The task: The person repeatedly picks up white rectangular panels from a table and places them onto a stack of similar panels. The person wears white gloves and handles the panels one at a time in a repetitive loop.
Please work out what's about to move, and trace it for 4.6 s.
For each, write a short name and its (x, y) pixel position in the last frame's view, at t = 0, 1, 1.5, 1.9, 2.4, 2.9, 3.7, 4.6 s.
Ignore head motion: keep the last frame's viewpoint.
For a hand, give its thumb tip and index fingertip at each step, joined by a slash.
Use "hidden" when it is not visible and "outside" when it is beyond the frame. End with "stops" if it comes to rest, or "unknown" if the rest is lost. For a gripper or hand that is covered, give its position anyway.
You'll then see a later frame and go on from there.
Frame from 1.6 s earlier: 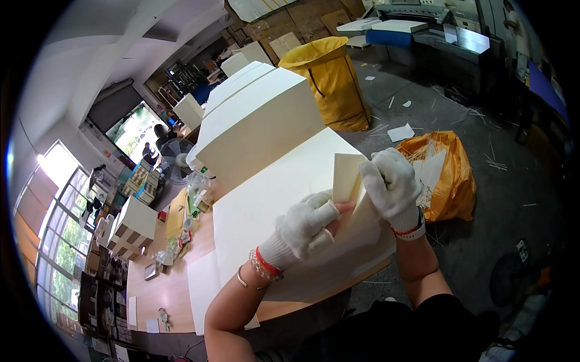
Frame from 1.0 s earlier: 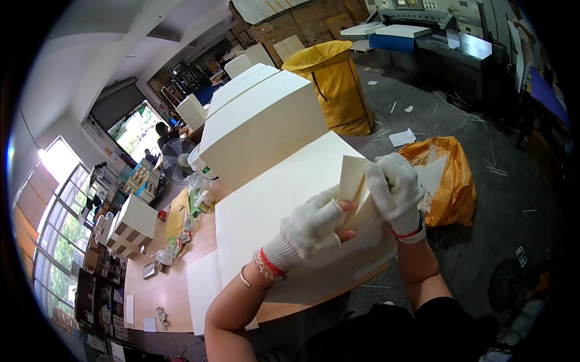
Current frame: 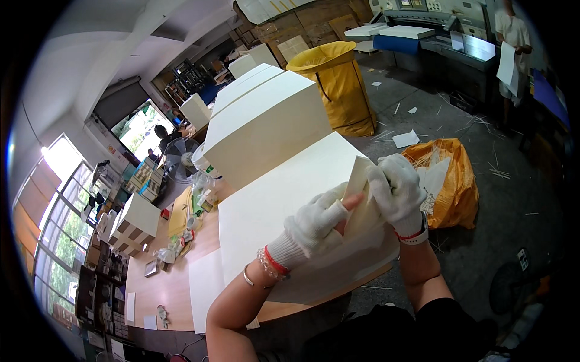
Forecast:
bundle of white paper sheets: (291, 195) (291, 195) (291, 196) (291, 196) (291, 196) (284, 197) (155, 187) (126, 226)
left hand: (347, 231)/(357, 201) (351, 231)/(358, 203) (349, 230)/(358, 201) (349, 229)/(352, 208) (352, 235)/(355, 210) (341, 223)/(349, 194) (136, 217)/(110, 190) (73, 229)/(68, 221)
right hand: (371, 176)/(373, 176) (370, 176)/(372, 174) (372, 174)/(375, 175) (373, 173)/(379, 177) (373, 174)/(375, 173) (359, 219)/(360, 210) (278, 270)/(271, 256) (235, 296)/(226, 278)

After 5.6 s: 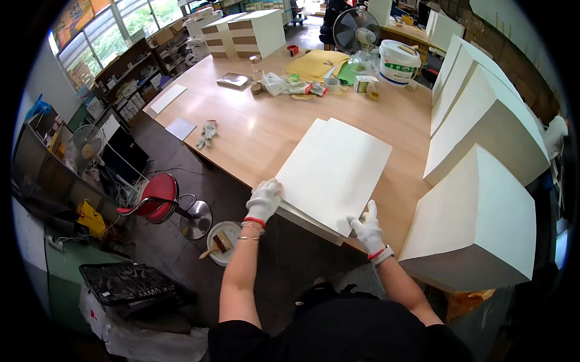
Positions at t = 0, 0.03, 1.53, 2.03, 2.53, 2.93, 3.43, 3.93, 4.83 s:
bundle of white paper sheets: (335, 172) (333, 171) (329, 171) (353, 165) stops
bundle of white paper sheets: (506, 213) (506, 213) (506, 213) (506, 213) (499, 198) (507, 199) stops
left hand: (280, 191)/(282, 181) (272, 194)/(274, 186) (283, 176)/(276, 171) (309, 147)/(316, 141) (515, 256)/(523, 252) (511, 256)/(514, 253) (509, 264)/(513, 251) (508, 258)/(521, 252) (507, 264)/(521, 255)
right hand: (347, 217)/(353, 206) (346, 220)/(354, 208) (330, 242)/(341, 224) (432, 290)/(428, 277) (517, 270)/(521, 268) (537, 247)/(534, 254) (532, 252)/(540, 246) stops

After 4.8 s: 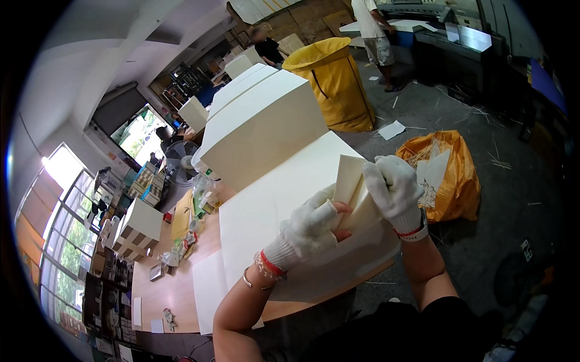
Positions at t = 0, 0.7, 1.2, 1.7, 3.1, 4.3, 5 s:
bundle of white paper sheets: (290, 195) (290, 195) (290, 195) (290, 195) (291, 194) (297, 202) (175, 200)
left hand: (346, 237)/(350, 210) (342, 227)/(353, 202) (341, 224)/(354, 199) (346, 231)/(353, 202) (345, 229)/(353, 205) (362, 210)/(357, 187) (128, 227)/(117, 219)
right hand: (367, 176)/(369, 166) (367, 177)/(368, 164) (367, 179)/(367, 166) (366, 181)/(365, 166) (372, 177)/(372, 165) (367, 209)/(361, 200) (261, 291)/(251, 275)

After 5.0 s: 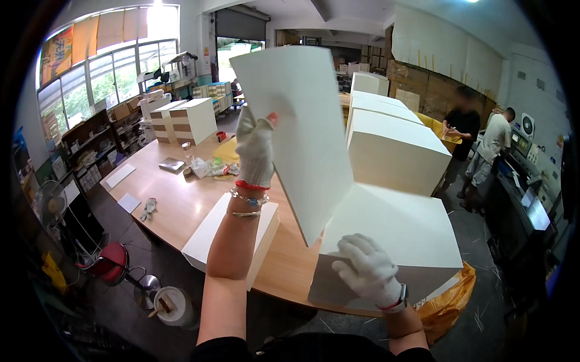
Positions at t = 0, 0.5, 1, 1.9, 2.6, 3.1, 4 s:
bundle of white paper sheets: (304, 136) (235, 144) (223, 195) (235, 232) (225, 231) (224, 230) (238, 214)
left hand: (271, 114)/(265, 97) (222, 130)/(216, 116) (275, 208)/(262, 180) (210, 224)/(207, 225) (191, 260)/(193, 252) (192, 258)/(192, 252) (226, 228)/(223, 232)
right hand: (341, 264)/(347, 246) (302, 256)/(311, 230) (252, 254)/(256, 238) (250, 260)/(259, 257) (249, 287)/(252, 268) (248, 286)/(253, 269) (442, 266)/(439, 258)

